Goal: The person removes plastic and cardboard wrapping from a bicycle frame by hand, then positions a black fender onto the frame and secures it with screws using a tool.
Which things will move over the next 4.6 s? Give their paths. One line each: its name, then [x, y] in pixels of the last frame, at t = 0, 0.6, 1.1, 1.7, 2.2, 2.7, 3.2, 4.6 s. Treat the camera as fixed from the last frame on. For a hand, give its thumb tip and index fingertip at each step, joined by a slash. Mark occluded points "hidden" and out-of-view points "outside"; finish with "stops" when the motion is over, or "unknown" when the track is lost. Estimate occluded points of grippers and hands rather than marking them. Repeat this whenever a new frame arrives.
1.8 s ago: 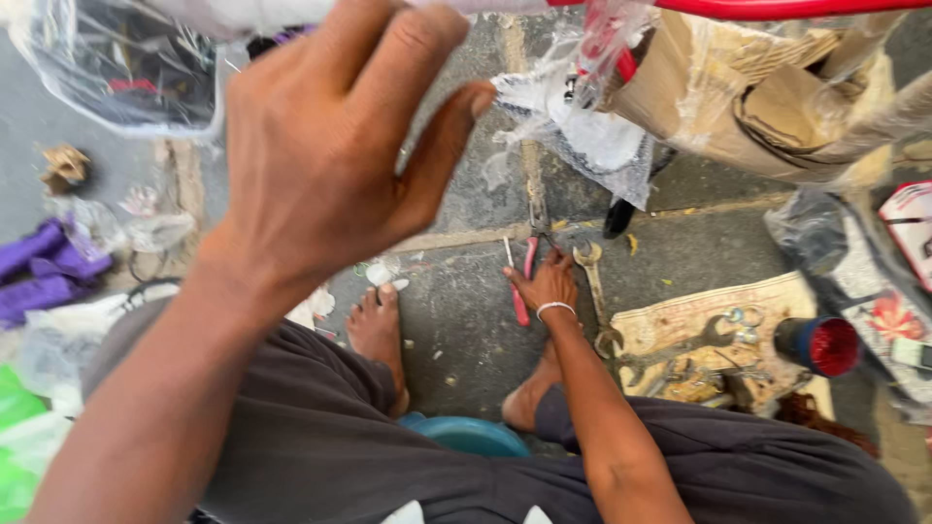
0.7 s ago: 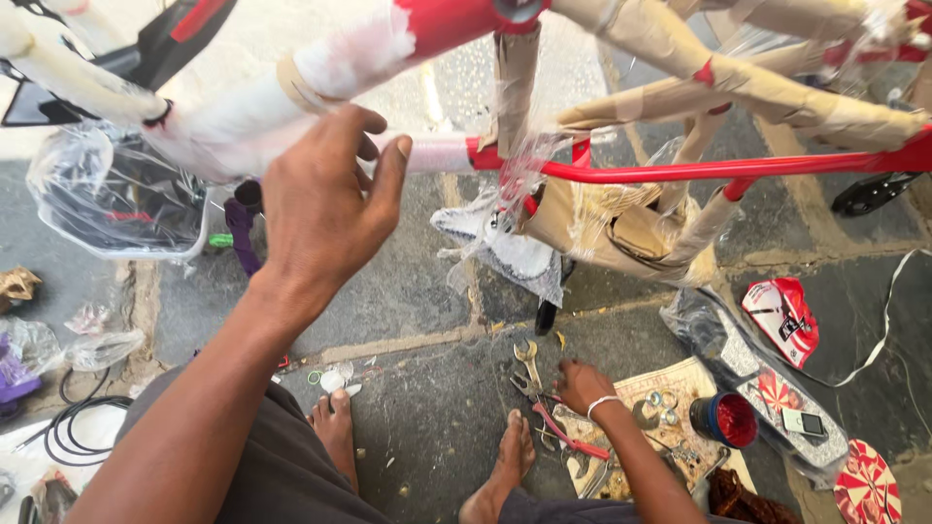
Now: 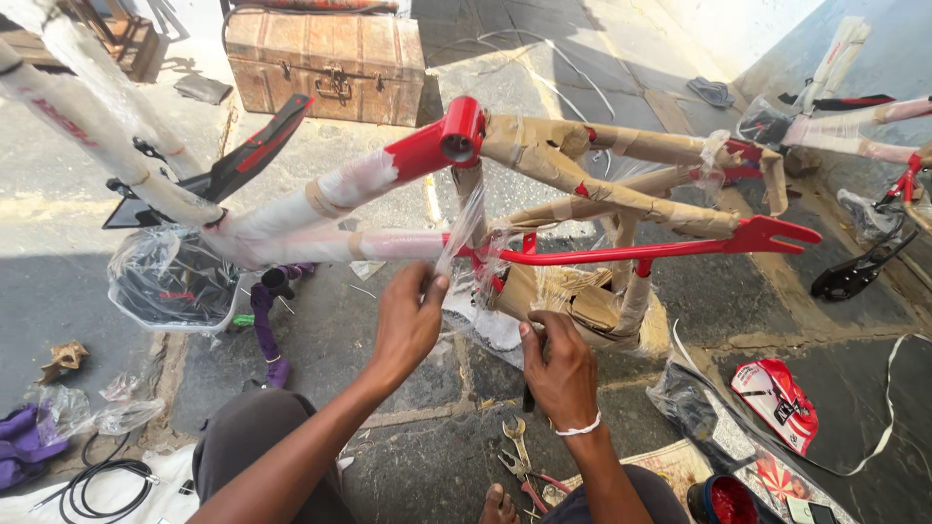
clear plastic wrap strip: [460, 236] [496, 220] [485, 204] [480, 216] [494, 156] [486, 203] [454, 175] [474, 207]
left hand: [446, 275]/[435, 281] [601, 125]/[568, 148] [474, 153]/[479, 165] [442, 121]/[434, 134] [488, 89]/[483, 115] [483, 172]/[481, 172] outside/[370, 4] [445, 294]/[442, 273]
right hand: [526, 325]/[535, 316] [493, 306]/[499, 289] [523, 264]/[530, 245] [457, 265]/[462, 272] [483, 275]/[473, 277] [473, 210]/[471, 197] [500, 229]/[502, 221] [486, 219]/[484, 228]

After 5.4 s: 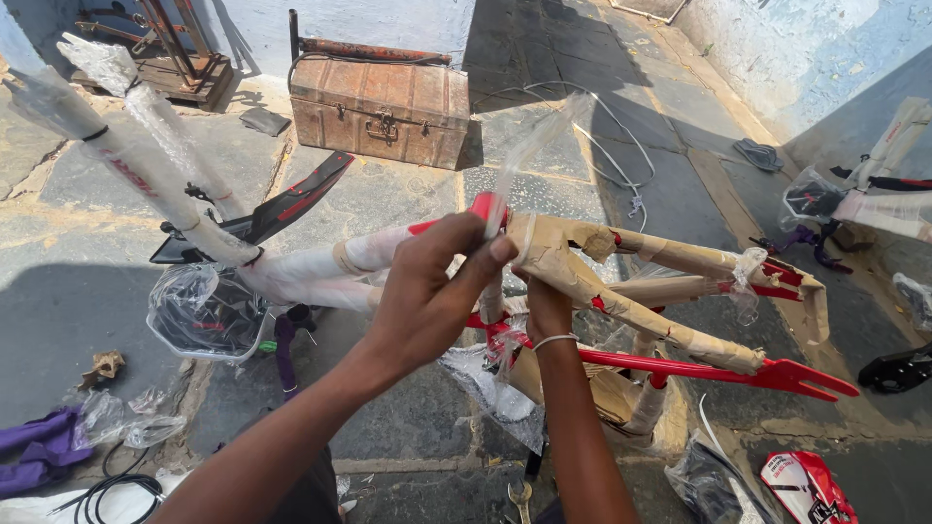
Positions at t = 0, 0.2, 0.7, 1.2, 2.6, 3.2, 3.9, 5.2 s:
clear plastic wrap strip: [517, 167] [480, 328] [503, 266] [515, 212] [521, 354] [528, 370] [540, 285] [611, 313]
left hand: [495, 255]/[481, 267] [477, 386]/[478, 382] [467, 386]/[473, 347] [437, 319]/[433, 288] [497, 238]/[493, 202] [498, 272]/[536, 247] [527, 311]/[530, 293] [627, 327]/[639, 303]
right hand: [530, 248]/[530, 233] [530, 290]/[510, 280] [512, 242]/[508, 240] [526, 192]/[513, 190] [525, 403]/[525, 406] [530, 429]/[529, 417] [609, 310]/[608, 312] [629, 300]/[643, 310]

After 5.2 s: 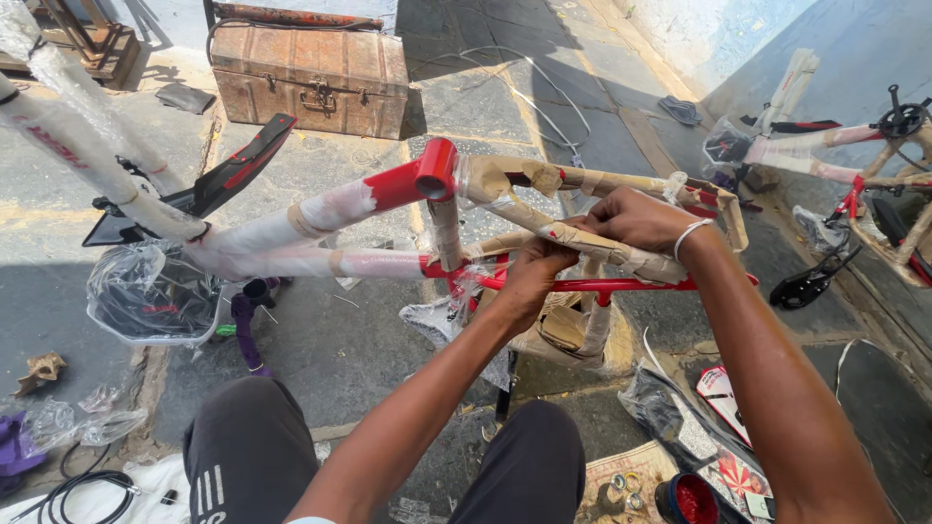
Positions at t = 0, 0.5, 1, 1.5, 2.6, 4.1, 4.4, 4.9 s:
clear plastic wrap strip: [561, 240] [566, 263] [576, 234] [568, 268] [567, 233] [593, 237] [588, 238] [583, 210]
left hand: [576, 250]/[585, 226] [599, 352]/[591, 349] [589, 257]/[598, 226] [557, 297]/[552, 297] [590, 207]/[568, 214] [578, 232]/[597, 192] [579, 242]/[593, 212] [573, 177]/[582, 147]
right hand: [577, 225]/[590, 235] [583, 282]/[556, 292] [606, 230]/[606, 239] [591, 285]/[572, 284] [553, 234]/[548, 236] [584, 253]/[575, 247] [585, 259]/[576, 248] [615, 233]/[620, 224]

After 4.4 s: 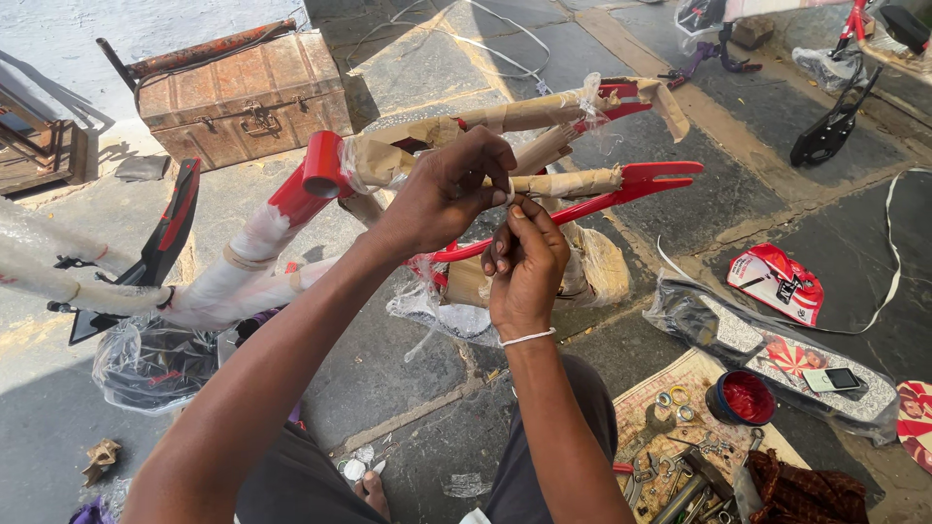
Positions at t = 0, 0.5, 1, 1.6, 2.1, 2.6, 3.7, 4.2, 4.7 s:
clear plastic wrap strip: [510, 191] [505, 159] [479, 161] stops
long clear plastic wrap strip: [422, 271] [422, 271] [422, 271] [427, 285] [363, 332] [441, 308] [437, 253] [453, 276] [415, 341]
left hand: [505, 197]/[506, 161] [488, 125]/[484, 88] [371, 256]/[353, 250] [437, 324]/[451, 337] [353, 411]/[360, 409] [383, 333]/[378, 327] [424, 290]/[412, 278] [437, 317]/[436, 314] [372, 422]/[391, 440]
right hand: [521, 212]/[510, 203] [539, 175]/[546, 163] [591, 297]/[598, 287] [490, 353]/[493, 336] [455, 318]/[449, 312] [450, 318]/[442, 320] [488, 304]/[492, 286] [461, 314]/[460, 298] [462, 311]/[462, 303]

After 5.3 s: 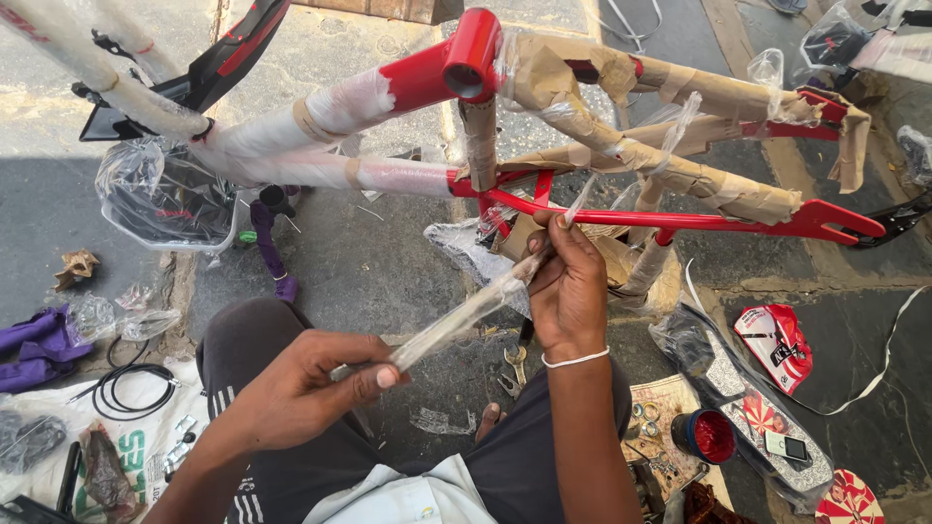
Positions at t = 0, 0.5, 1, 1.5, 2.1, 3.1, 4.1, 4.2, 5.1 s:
long clear plastic wrap strip: [488, 298] [522, 262] [586, 191] [611, 198] [572, 248] [556, 270] [568, 174] [511, 185] [603, 269]
left hand: [398, 379]/[408, 379] [577, 195]/[563, 205] [571, 204]/[580, 203] [586, 159]/[607, 137] [603, 205]/[595, 207] [568, 122]/[555, 110] [512, 210]/[513, 196] [419, 205]/[459, 171] [538, 235]/[539, 224]
right hand: [565, 216]/[539, 216] [527, 260]/[500, 272] [599, 190]/[589, 186] [601, 212]/[596, 205] [563, 263]/[549, 251] [608, 283]/[610, 266] [587, 171]/[585, 176] [585, 186]/[578, 194] [601, 321]/[580, 324]

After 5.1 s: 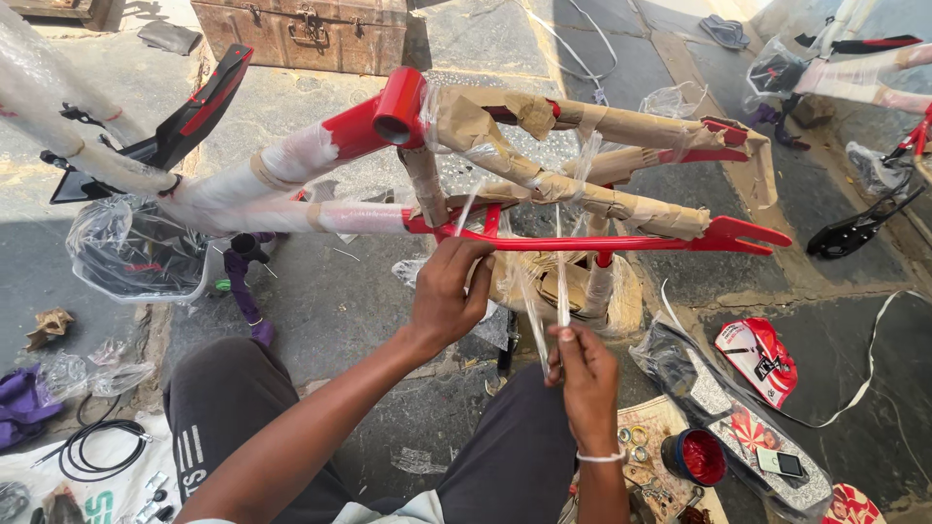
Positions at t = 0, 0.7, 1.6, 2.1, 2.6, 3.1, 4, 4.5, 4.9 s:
long clear plastic wrap strip: [561, 284] [520, 318] [523, 231] [514, 238] [558, 298] [490, 332] [491, 215] [520, 250] [489, 334]
left hand: [491, 256]/[490, 245] [550, 180]/[557, 187] [495, 106]/[489, 98] [501, 109]/[492, 105] [509, 185]/[498, 172] [532, 206]/[519, 198] [486, 128]/[478, 122] [482, 227]/[481, 201] [495, 258]/[509, 267]
right hand: [567, 335]/[548, 340] [490, 396]/[482, 407] [549, 204]/[547, 196] [525, 205]/[524, 190] [564, 373]/[570, 386] [462, 443]/[474, 455] [497, 201]/[497, 187] [532, 291]/[538, 291] [457, 403]/[466, 399]

